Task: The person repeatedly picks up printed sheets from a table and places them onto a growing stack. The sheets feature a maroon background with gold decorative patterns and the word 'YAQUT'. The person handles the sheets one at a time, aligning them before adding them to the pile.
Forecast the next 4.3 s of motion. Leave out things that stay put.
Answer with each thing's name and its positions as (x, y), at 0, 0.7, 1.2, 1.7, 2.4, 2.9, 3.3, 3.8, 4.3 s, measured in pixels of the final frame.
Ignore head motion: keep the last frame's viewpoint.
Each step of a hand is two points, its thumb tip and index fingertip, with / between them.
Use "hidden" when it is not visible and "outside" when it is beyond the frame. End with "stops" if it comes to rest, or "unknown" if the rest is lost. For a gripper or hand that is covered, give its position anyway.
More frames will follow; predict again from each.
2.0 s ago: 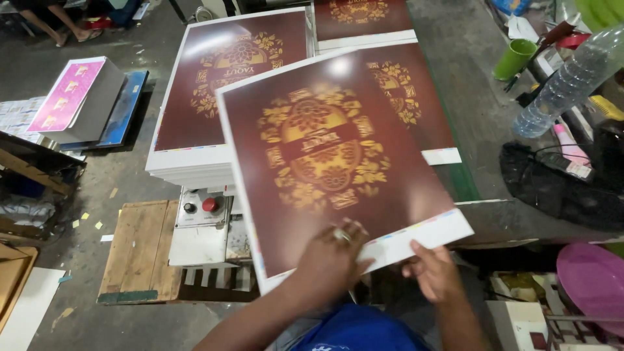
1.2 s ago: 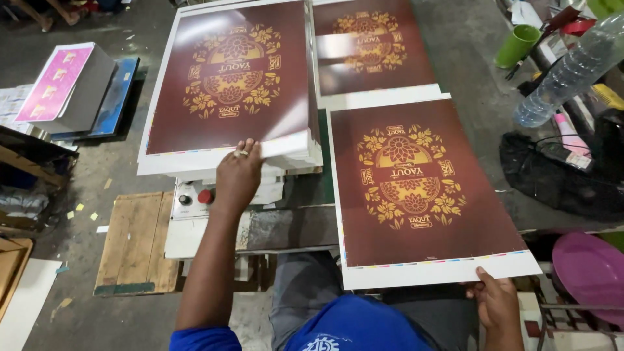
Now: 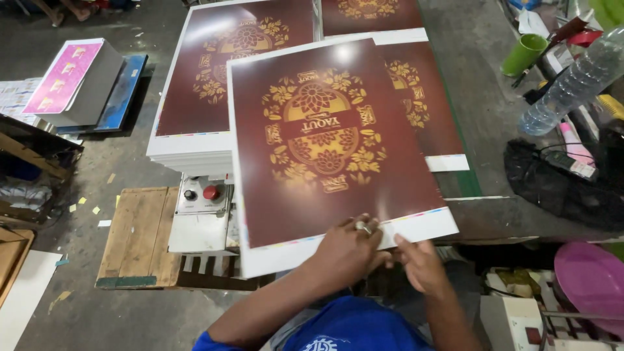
maroon and gold YAQUT sheet: (322, 137) (410, 171) (402, 164) (365, 29) stops
maroon and gold YAQUT sheet: (232, 55) (242, 62) (252, 88) (269, 106) (348, 148) (412, 168) (401, 165) (376, 24) (376, 24)
maroon and gold YAQUT sheet: hidden hidden hidden (246, 22) (246, 22) (242, 69) (252, 87) (258, 108) (329, 137)
left hand: (390, 258)/(377, 238) (277, 157)/(256, 131) (268, 162)/(262, 162) (292, 196)/(287, 185) (316, 202)/(307, 183) (269, 162)/(249, 136) (258, 166)/(254, 164) (273, 194)/(270, 182) (385, 259)/(379, 240)
right hand: (398, 237)/(391, 229) (486, 273)/(485, 265) (463, 260)/(460, 255) (456, 231)/(458, 221) (444, 242)/(437, 236) (497, 278)/(493, 271) (476, 268)/(473, 263) (465, 231)/(470, 223) (398, 241)/(389, 233)

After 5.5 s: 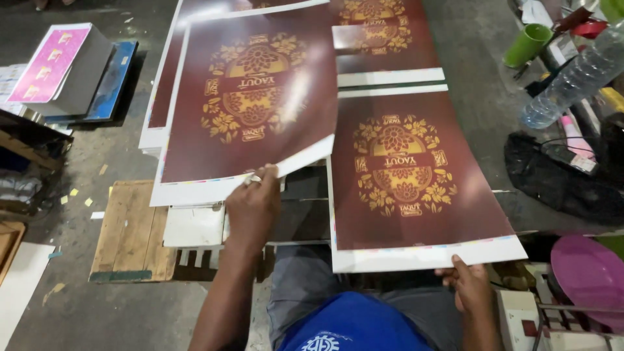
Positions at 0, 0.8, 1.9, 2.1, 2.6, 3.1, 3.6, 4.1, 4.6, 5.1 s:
maroon and gold YAQUT sheet: (405, 170) (351, 53) (351, 53) (351, 53) (351, 53) (351, 53) (351, 53) hidden hidden hidden
maroon and gold YAQUT sheet: (253, 90) (309, 143) (412, 188) (402, 186) (390, 144) (341, 61) stops
maroon and gold YAQUT sheet: (200, 10) (200, 10) (231, 72) (236, 100) (233, 128) (288, 202) (368, 186) (413, 198) (383, 180) (385, 29)
maroon and gold YAQUT sheet: hidden hidden hidden (226, 12) (226, 12) (226, 12) (226, 12) (234, 64) (226, 73) (235, 101)
left hand: (271, 176)/(270, 167) (372, 242)/(364, 227) (255, 143)/(249, 140) (264, 170)/(259, 168) (266, 200)/(263, 188) (380, 266)/(372, 244) (291, 159)/(291, 150) (285, 150)/(262, 125) (261, 144)/(264, 140) (277, 167)/(276, 163)
right hand: (455, 257)/(451, 252) (394, 252)/(388, 233) (480, 275)/(477, 270) (471, 270)/(467, 265) (451, 216)/(451, 208) (387, 253)/(378, 239) (468, 259)/(466, 252) (491, 283)/(491, 277) (461, 225)/(462, 219) (423, 221)/(427, 209)

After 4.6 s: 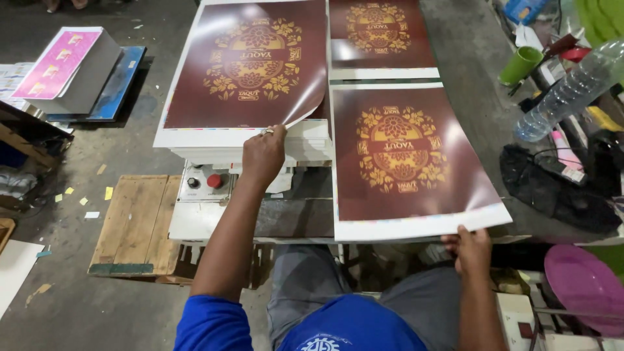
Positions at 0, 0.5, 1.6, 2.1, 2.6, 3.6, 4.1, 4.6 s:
maroon and gold YAQUT sheet: (402, 153) (427, 1) (427, 1) (427, 1) (427, 1) hidden hidden hidden
maroon and gold YAQUT sheet: (253, 62) (264, 85) (437, 147) (432, 136) (393, 3) stops
maroon and gold YAQUT sheet: hidden (226, 9) (226, 9) (266, 51) (267, 52) (418, 99) (425, 117) (382, 10)
maroon and gold YAQUT sheet: hidden hidden hidden hidden hidden (258, 52) (260, 57) (265, 69)
left hand: (276, 135)/(279, 131) (293, 154)/(292, 150) (308, 157)/(279, 119) (291, 146)/(279, 125) (280, 127)/(278, 125) (299, 134)/(279, 111) (299, 141)/(279, 123) (286, 138)/(279, 134)
right hand: (459, 225)/(461, 220) (424, 220)/(427, 210) (488, 259)/(493, 252) (469, 234)/(470, 230) (465, 198)/(462, 195) (467, 237)/(466, 230) (472, 247)/(471, 243) (462, 211)/(462, 207)

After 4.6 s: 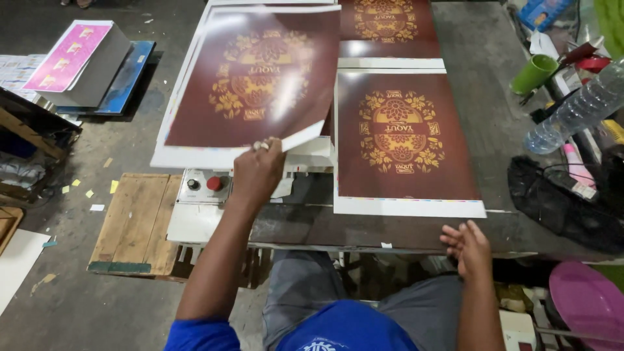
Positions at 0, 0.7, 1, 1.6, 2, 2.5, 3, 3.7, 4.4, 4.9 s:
maroon and gold YAQUT sheet: (261, 78) (359, 140) (405, 159) (403, 173) (400, 145) outside stops
maroon and gold YAQUT sheet: hidden (246, 65) (246, 65) (254, 74) (255, 87) (308, 149) (392, 169) (406, 189) (411, 36) (411, 36)
maroon and gold YAQUT sheet: hidden hidden hidden hidden (218, 72) (218, 72) (218, 72) (253, 64) (288, 119) (360, 152)
left hand: (281, 150)/(274, 144) (369, 233)/(357, 201) (297, 156)/(284, 132) (284, 155)/(280, 146) (282, 152)/(277, 148) (376, 252)/(376, 228) (297, 147)/(279, 122) (262, 139)/(268, 132) (336, 207)/(341, 193) (299, 173)/(287, 155)
right hand: (463, 225)/(463, 221) (423, 244)/(420, 235) (470, 258)/(471, 252) (466, 257)/(466, 253) (460, 220)/(456, 218) (395, 240)/(380, 242) (473, 269)/(475, 262) (472, 269)/(473, 263) (416, 243)/(409, 231) (436, 247)/(434, 240)

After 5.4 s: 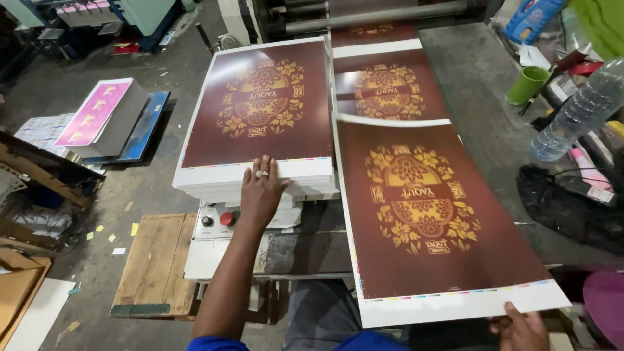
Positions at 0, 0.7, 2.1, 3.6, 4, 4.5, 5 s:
maroon and gold YAQUT sheet: (421, 200) (418, 188) (377, 41) (377, 41) (377, 41) hidden hidden
maroon and gold YAQUT sheet: (261, 101) (299, 113) (421, 181) (377, 38) stops
maroon and gold YAQUT sheet: hidden (263, 51) (263, 51) (323, 161) (377, 169) (426, 211) (415, 184)
maroon and gold YAQUT sheet: hidden hidden hidden (245, 91) (245, 91) (259, 100) (291, 131)
left hand: (290, 181)/(270, 158) (273, 180)/(273, 179) (300, 182)/(275, 153) (383, 256)/(378, 238) (312, 203)/(309, 187) (286, 178)/(273, 159) (285, 204)/(284, 201)
right hand: (507, 303)/(509, 293) (482, 273)/(480, 265) (493, 287)/(493, 280) (411, 261)/(406, 247) (461, 260)/(461, 250) (514, 297)/(518, 286) (477, 260)/(478, 255)

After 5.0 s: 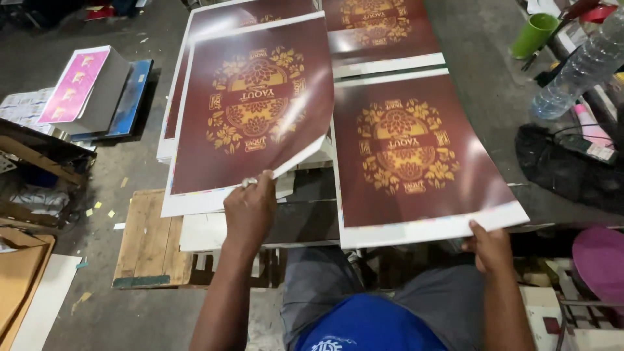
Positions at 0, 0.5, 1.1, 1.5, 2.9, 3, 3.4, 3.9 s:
maroon and gold YAQUT sheet: (407, 151) outside outside outside outside outside outside hidden
maroon and gold YAQUT sheet: (255, 102) (265, 133) (388, 147) (420, 170) (400, 85) stops
maroon and gold YAQUT sheet: (239, 17) (239, 17) (239, 17) (208, 70) (286, 131) (308, 142) (377, 140) (417, 177)
maroon and gold YAQUT sheet: hidden hidden hidden hidden (196, 47) (196, 47) (196, 47) (205, 71)
left hand: (269, 179)/(268, 176) (333, 224)/(331, 211) (286, 163)/(276, 149) (274, 165)/(254, 139) (359, 231)/(354, 213) (376, 244)/(372, 233) (276, 155)/(273, 146) (265, 157)/(246, 139)
right hand: (471, 222)/(472, 217) (431, 223)/(427, 212) (473, 238)/(473, 225) (495, 257)/(494, 245) (395, 236)/(391, 216) (392, 236)/(386, 219) (470, 231)/(469, 222) (493, 265)/(496, 250)

